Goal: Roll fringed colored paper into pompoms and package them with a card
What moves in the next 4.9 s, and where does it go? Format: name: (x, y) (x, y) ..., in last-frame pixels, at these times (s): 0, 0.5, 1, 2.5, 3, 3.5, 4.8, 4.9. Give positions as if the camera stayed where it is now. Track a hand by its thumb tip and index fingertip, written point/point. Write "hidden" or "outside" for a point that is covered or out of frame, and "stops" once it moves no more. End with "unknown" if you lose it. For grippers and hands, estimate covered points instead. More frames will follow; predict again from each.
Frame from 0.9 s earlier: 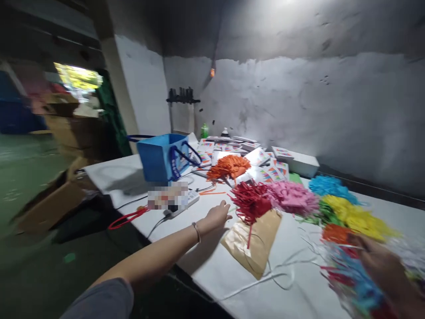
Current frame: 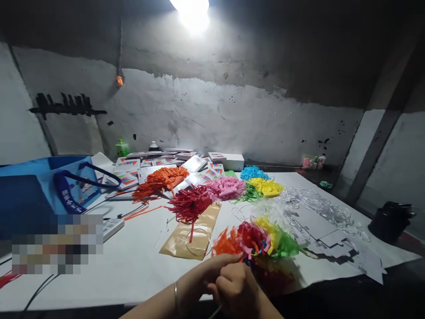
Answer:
multicolored paper tassel bundle: (256, 248) (235, 205) (220, 204) (206, 186) (199, 199) (225, 208) (232, 205) (232, 203)
right hand: (213, 284)/(219, 292) (266, 220)/(258, 209) (273, 219)/(265, 219) unknown

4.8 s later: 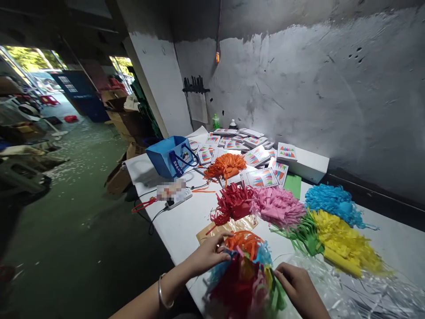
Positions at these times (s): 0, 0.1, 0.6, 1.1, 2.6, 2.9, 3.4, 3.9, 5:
multicolored paper tassel bundle: (242, 275) (243, 273) (245, 267) (244, 269) (219, 254) (236, 289) (231, 291) (246, 305) (256, 301)
left hand: (234, 253)/(231, 249) (234, 256)/(230, 255) (243, 256)/(246, 261) (241, 294)/(247, 279) (238, 235)/(236, 243) (249, 256)/(247, 262) (247, 271)/(249, 270) (256, 305)/(262, 265) (255, 298)/(261, 251)
right hand: (274, 270)/(277, 285) (275, 271)/(279, 287) (255, 262)/(248, 268) (250, 273)/(246, 284) (291, 272)/(292, 254) (254, 261)/(254, 272) (266, 269)/(264, 280) (266, 278)/(258, 284) (259, 288)/(255, 279)

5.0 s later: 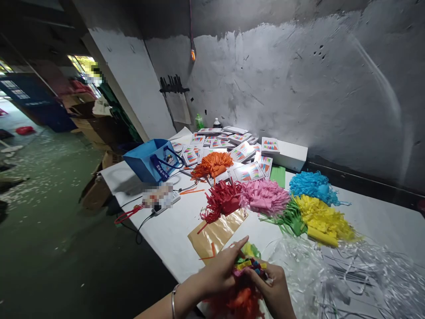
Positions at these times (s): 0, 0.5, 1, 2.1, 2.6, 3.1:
multicolored paper tassel bundle: (244, 284) (257, 290) (254, 289) (252, 288) (251, 287) (224, 250)
left hand: (244, 281)/(247, 239) outside/(261, 253) outside/(264, 280) (254, 308)/(266, 257) (259, 300)/(266, 262) (235, 252)/(243, 250)
right hand: (246, 271)/(244, 264) (258, 269)/(256, 281) (251, 275)/(253, 280) (246, 281)/(249, 276) (247, 268)/(247, 277) (264, 281)/(261, 288)

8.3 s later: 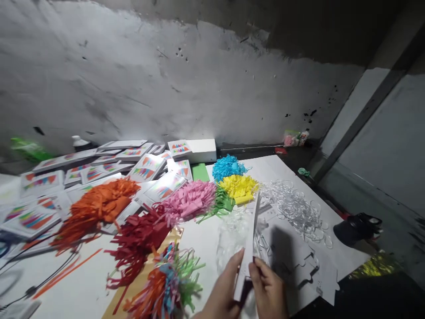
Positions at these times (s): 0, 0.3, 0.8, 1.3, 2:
white packaging card: (248, 248) (203, 310) (165, 313) outside (174, 311)
left hand: (245, 285)/(246, 256) (183, 292)/(201, 272) (139, 295)/(163, 283) (133, 309)/(163, 285) (156, 305)/(170, 294)
right hand: (255, 267)/(248, 263) (229, 270)/(224, 260) (188, 269)/(183, 251) (173, 286)/(157, 280) (177, 278)/(172, 285)

